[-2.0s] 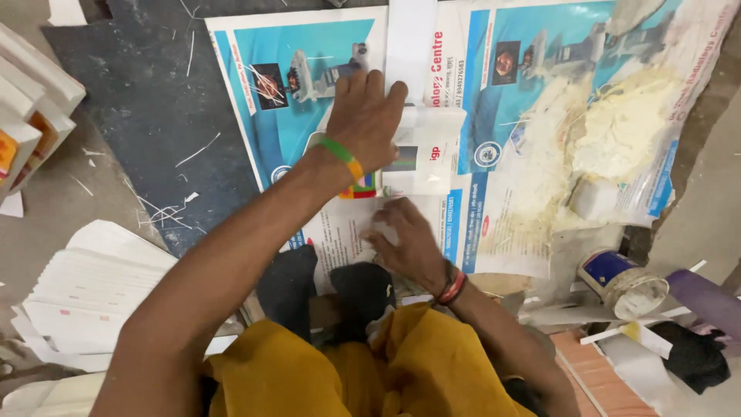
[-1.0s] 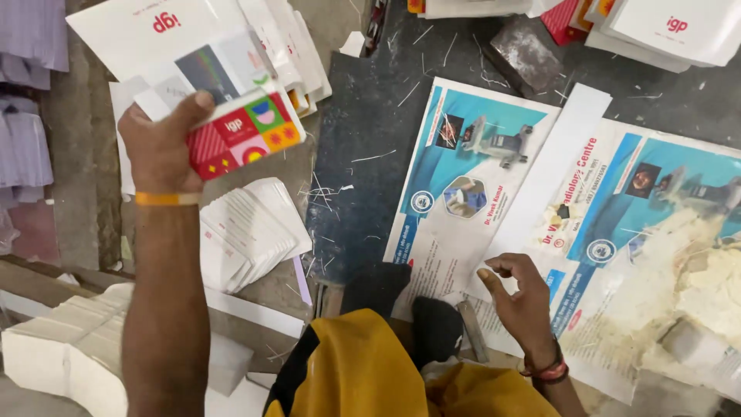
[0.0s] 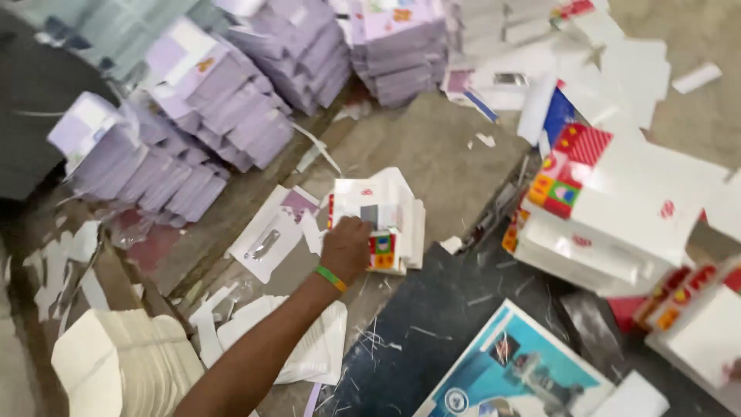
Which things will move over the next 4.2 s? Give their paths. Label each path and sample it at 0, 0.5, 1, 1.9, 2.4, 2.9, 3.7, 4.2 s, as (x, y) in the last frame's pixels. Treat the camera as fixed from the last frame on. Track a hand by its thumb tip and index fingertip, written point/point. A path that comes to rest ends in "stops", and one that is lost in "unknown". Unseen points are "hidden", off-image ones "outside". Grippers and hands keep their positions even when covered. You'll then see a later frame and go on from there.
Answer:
bundle of igp envelopes: (368, 224) (352, 206) (358, 226) stops
bundle of igp envelopes: (709, 330) (587, 373) (485, 409) outside outside outside stops
left hand: (361, 239)/(366, 231) (348, 233)/(354, 216) (459, 394)/(465, 327) outside outside outside outside outside

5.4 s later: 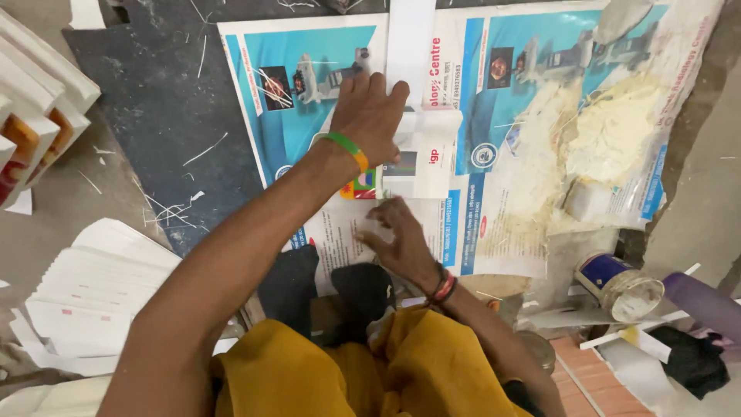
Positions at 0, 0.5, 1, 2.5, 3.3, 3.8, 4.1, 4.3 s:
bundle of igp envelopes: (399, 155) (396, 218) outside outside stops
bundle of igp envelopes: hidden hidden outside (379, 161) (321, 213) (407, 176) (390, 179) (392, 180)
white paper strip: (402, 156) outside outside outside stops
left hand: (395, 156)/(396, 103) (370, 218)/(373, 204) outside (216, 182)/(304, 162) (273, 225)/(256, 193) (367, 192)/(359, 165) (387, 230)/(390, 178) (387, 233)/(388, 177)
right hand: (365, 229)/(377, 214) (353, 251)/(358, 229) (348, 258)/(353, 245) (418, 196)/(421, 151) (347, 208)/(353, 176) (429, 195)/(473, 148) (401, 217)/(426, 139) (407, 230)/(397, 144)

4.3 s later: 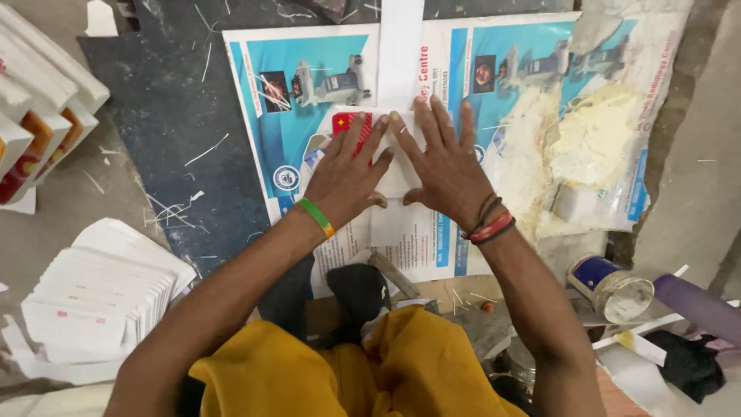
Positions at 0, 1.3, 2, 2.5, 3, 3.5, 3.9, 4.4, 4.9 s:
bundle of igp envelopes: (391, 154) (403, 155) (399, 158) (399, 149) (405, 142) (395, 151) (370, 161) (341, 180) outside
white paper strip: (397, 98) (429, 156) (397, 153) (399, 142) (403, 155) (396, 158) (373, 158) (343, 176) outside
left hand: (384, 207)/(387, 150) (396, 209)/(400, 159) (394, 202)/(399, 168) (391, 182)/(391, 165) (387, 185)/(396, 146) (397, 179)/(397, 121) (374, 164)/(362, 131) (325, 205)/(296, 174) outside
right hand: (403, 205)/(397, 115) (424, 169)/(433, 130) (501, 171)/(543, 148) (476, 210)/(476, 191) (414, 191)/(405, 183) (405, 173)/(412, 168) (358, 235)/(366, 215) (359, 244)/(365, 229) (345, 212)/(349, 193)

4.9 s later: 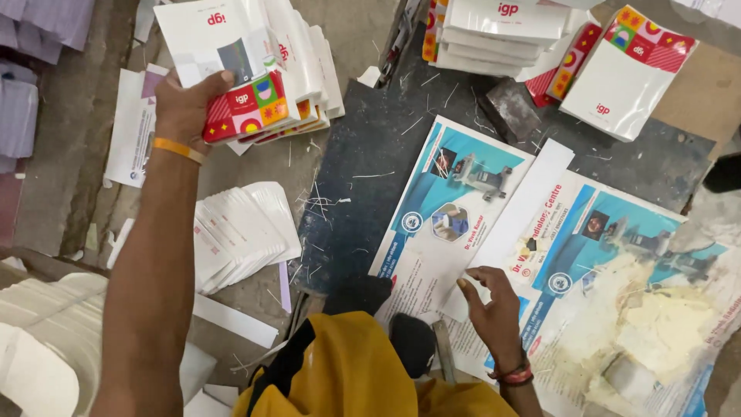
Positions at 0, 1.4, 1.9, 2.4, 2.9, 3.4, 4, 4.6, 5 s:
bundle of igp envelopes: (226, 67) (263, 78) (309, 116) (309, 116) (309, 116) hidden hidden hidden hidden
bundle of igp envelopes: (628, 73) (662, 168) (486, 251) (513, 270) (553, 256) (551, 243) (559, 254) (564, 258) (556, 258)
white paper strip: (229, 64) (250, 68) hidden hidden hidden hidden hidden hidden hidden
white paper strip: (512, 226) (512, 226) (512, 226) (512, 226) (512, 226) (572, 212) (547, 253) stops
left hand: (225, 74)/(209, 60) (265, 115)/(241, 83) (410, 239)/(427, 203) (433, 253)/(443, 239) (491, 260)/(523, 238) (496, 288)/(523, 249) (498, 287)/(525, 256) (505, 290)/(527, 263) (500, 290)/(522, 262)
right hand: (460, 282)/(470, 270) (582, 234)/(641, 206) (472, 276)/(506, 248) (500, 289)/(536, 264) (535, 278)/(585, 261) (553, 224)/(574, 188) (548, 291)/(567, 278) (676, 353)/(697, 347) (590, 332)/(632, 324)

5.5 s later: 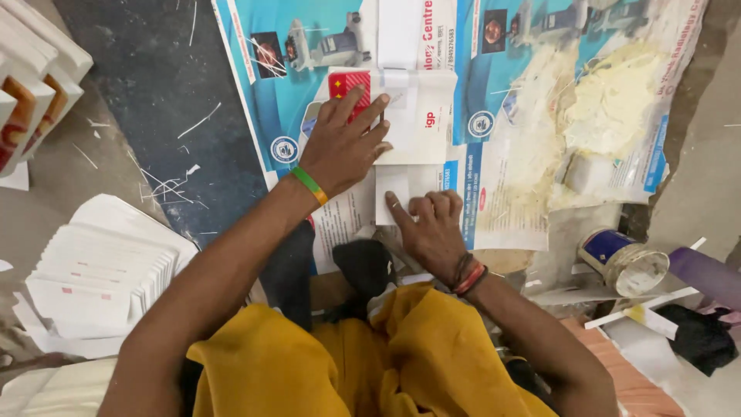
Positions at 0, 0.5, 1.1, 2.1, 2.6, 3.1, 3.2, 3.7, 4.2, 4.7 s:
bundle of igp envelopes: (391, 117) (393, 118) (408, 121) outside outside outside stops
bundle of igp envelopes: hidden hidden hidden outside outside outside outside outside outside (286, 156)
white paper strip: (395, 127) (389, 106) (410, 113) outside outside hidden hidden hidden hidden hidden
left hand: (388, 153)/(386, 128) (376, 160)/(380, 104) (401, 118)/(399, 71) outside outside unknown
right hand: (401, 222)/(390, 198) (398, 136)/(392, 133) (367, 198)/(381, 182) (381, 186)/(392, 164) (396, 132)/(407, 113) outside outside outside outside (340, 154)/(362, 98)

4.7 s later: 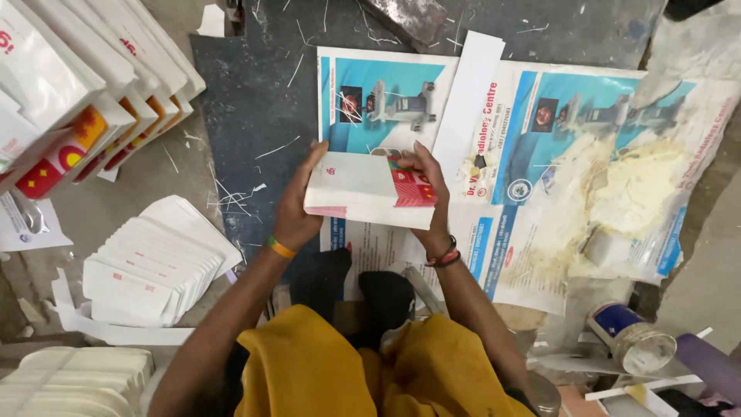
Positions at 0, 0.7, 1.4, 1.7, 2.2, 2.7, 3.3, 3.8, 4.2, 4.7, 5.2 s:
bundle of igp envelopes: (370, 189) (448, 206) (467, 181) (460, 170) (468, 165) (488, 173) (480, 181) (474, 189) (472, 182) stops
white paper strip: (463, 122) (463, 122) (463, 122) (463, 122) (511, 112) (495, 173) (490, 179) (473, 188) (467, 182) stops
left hand: (333, 189)/(323, 146) (399, 193)/(393, 173) (427, 225)/(445, 179) (424, 222)/(444, 174) (426, 219)/(449, 176) (434, 222)/(447, 176) (426, 223)/(440, 187) (432, 218)/(437, 185) (427, 204)/(434, 185) (414, 201)/(435, 181) (446, 176)/(456, 133)
right hand: (389, 189)/(417, 145) (456, 213)/(513, 173) (443, 230)/(461, 152) (461, 185)/(480, 127) (470, 126)/(492, 86) (470, 205)/(468, 186) (552, 198)/(580, 181) (425, 270)/(426, 238) (432, 266)/(423, 237) (446, 199)/(440, 193) (413, 241)/(424, 234)

